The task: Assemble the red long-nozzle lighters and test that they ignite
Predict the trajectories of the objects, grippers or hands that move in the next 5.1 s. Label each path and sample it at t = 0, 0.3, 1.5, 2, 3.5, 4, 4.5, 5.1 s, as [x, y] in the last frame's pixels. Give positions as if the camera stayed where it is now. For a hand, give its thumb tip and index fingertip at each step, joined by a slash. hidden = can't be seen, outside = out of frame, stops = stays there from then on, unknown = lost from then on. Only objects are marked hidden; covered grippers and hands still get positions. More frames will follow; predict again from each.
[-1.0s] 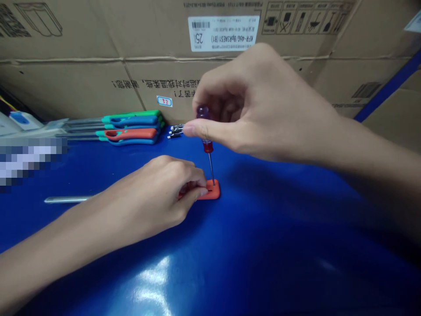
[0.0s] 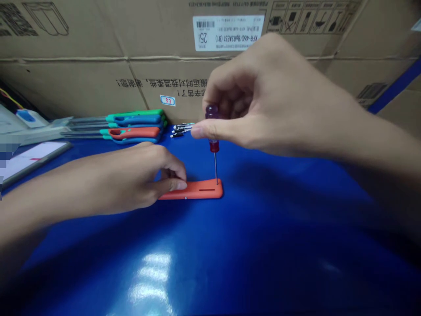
purple-handled screwdriver: [214, 142] [218, 144] [221, 146] [218, 142] [222, 140] [222, 139] stops
right hand: [196, 129]/[212, 130] [226, 134]/[212, 139] [227, 142]/[220, 140] [230, 137]/[214, 137] [226, 136]/[202, 136] stops

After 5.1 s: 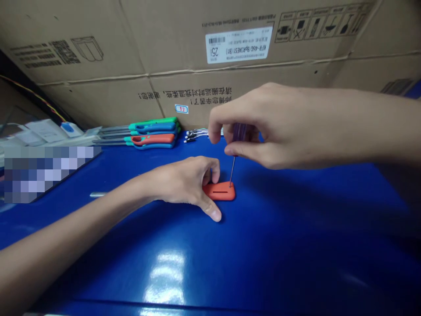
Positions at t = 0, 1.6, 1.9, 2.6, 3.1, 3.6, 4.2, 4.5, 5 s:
left hand: [224, 218]/[212, 183] [226, 180]/[227, 186] [228, 180]/[227, 188] [219, 170]/[218, 175] [215, 179]/[215, 185] [208, 190]/[211, 198] [212, 193]/[215, 189] [216, 199]/[219, 203] [222, 193]/[227, 197]
right hand: [237, 147]/[219, 145] [221, 139]/[231, 141] [231, 147]/[214, 132] [247, 151]/[233, 151] [240, 151]/[224, 147] stops

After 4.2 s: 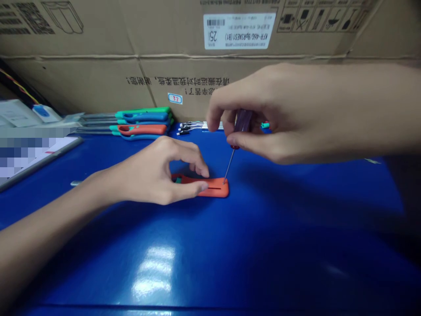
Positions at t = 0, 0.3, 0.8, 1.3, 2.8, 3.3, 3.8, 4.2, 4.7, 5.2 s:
left hand: [205, 187]/[208, 184] [209, 194]/[212, 198] [216, 187]/[221, 192] [212, 183]/[210, 192] [216, 185]/[220, 195] [210, 176]/[210, 187] [209, 178]/[207, 188] [206, 179]/[209, 189] [203, 178]/[206, 190] [205, 180]/[211, 192]
right hand: [238, 141]/[223, 135] [239, 140]/[224, 137] [238, 141]/[223, 135] [238, 140]/[226, 137] [235, 142]/[224, 135] [231, 146]/[226, 138] [232, 144]/[221, 137] [226, 141]/[213, 122] [227, 137]/[225, 128] [232, 133]/[228, 132]

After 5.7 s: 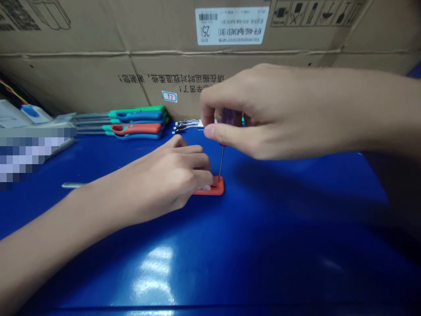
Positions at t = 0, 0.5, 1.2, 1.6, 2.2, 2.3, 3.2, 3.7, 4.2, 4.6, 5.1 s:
purple-handled screwdriver: [224, 140] [229, 144] [221, 137] [222, 141] [219, 142] [218, 144] [227, 183] stops
small silver screw: [218, 180] [219, 181] [219, 181] [219, 183] [207, 191] hidden hidden hidden hidden hidden hidden
left hand: [196, 176]/[210, 189] [200, 174]/[207, 185] [199, 176]/[204, 183] [202, 176]/[196, 192] [191, 186]/[195, 199] [191, 187]/[197, 199] [183, 188]/[191, 200] stops
right hand: [222, 135]/[227, 142] [218, 147]/[212, 134] [223, 136]/[199, 121] [225, 145]/[189, 125] [212, 153]/[211, 135] [204, 149]/[209, 136] [215, 189]/[218, 195] [219, 194]/[220, 197] [218, 190]/[223, 196] [215, 190]/[221, 199] [213, 189]/[220, 197]

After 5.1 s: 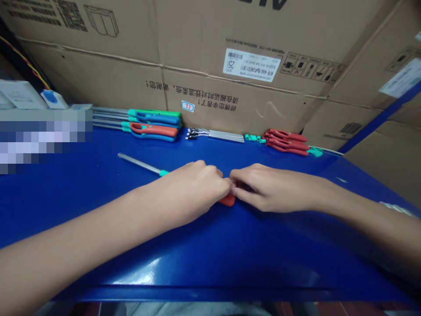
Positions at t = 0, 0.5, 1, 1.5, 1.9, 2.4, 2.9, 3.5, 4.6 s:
red long-nozzle lighter: [191, 183] [193, 184] [208, 187] [214, 192] [214, 191] [216, 190] [214, 179] [222, 177] [219, 180]
small silver screw: hidden hidden hidden hidden hidden [254, 191] [255, 200] stops
left hand: [206, 187]/[210, 198] [210, 189]/[213, 198] [217, 196]/[222, 209] [225, 198]/[225, 213] [226, 198]/[227, 211] [222, 196]/[225, 209] [230, 185]/[231, 195] [246, 198]/[247, 206] [241, 188]/[244, 196]
right hand: [234, 191]/[238, 198] [236, 198]/[238, 199] [250, 209]/[248, 219] [252, 217]/[250, 227] [251, 212]/[250, 219] [258, 192]/[260, 197] [258, 191]/[262, 199] [260, 202]/[249, 202] [251, 181]/[249, 191]

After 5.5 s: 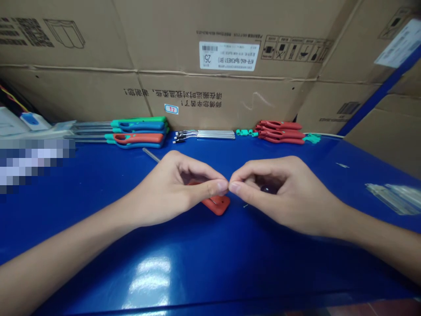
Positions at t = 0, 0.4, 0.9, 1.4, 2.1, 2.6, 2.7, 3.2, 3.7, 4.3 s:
left hand: [230, 189]/[234, 193] [234, 191]/[239, 195] [236, 192]/[241, 198] [233, 192]/[231, 202] [234, 206]/[233, 217] [231, 202]/[234, 212] [231, 201]/[233, 212] [233, 201]/[237, 210] [236, 203]/[237, 208] [231, 208]/[233, 213]
right hand: [232, 186]/[231, 198] [237, 192]/[239, 203] [237, 192]/[240, 204] [242, 192]/[232, 192] [243, 203]/[231, 204] [237, 195]/[240, 205] [236, 194]/[240, 204] [234, 184]/[253, 209] [251, 203]/[234, 198] [242, 200]/[243, 211]

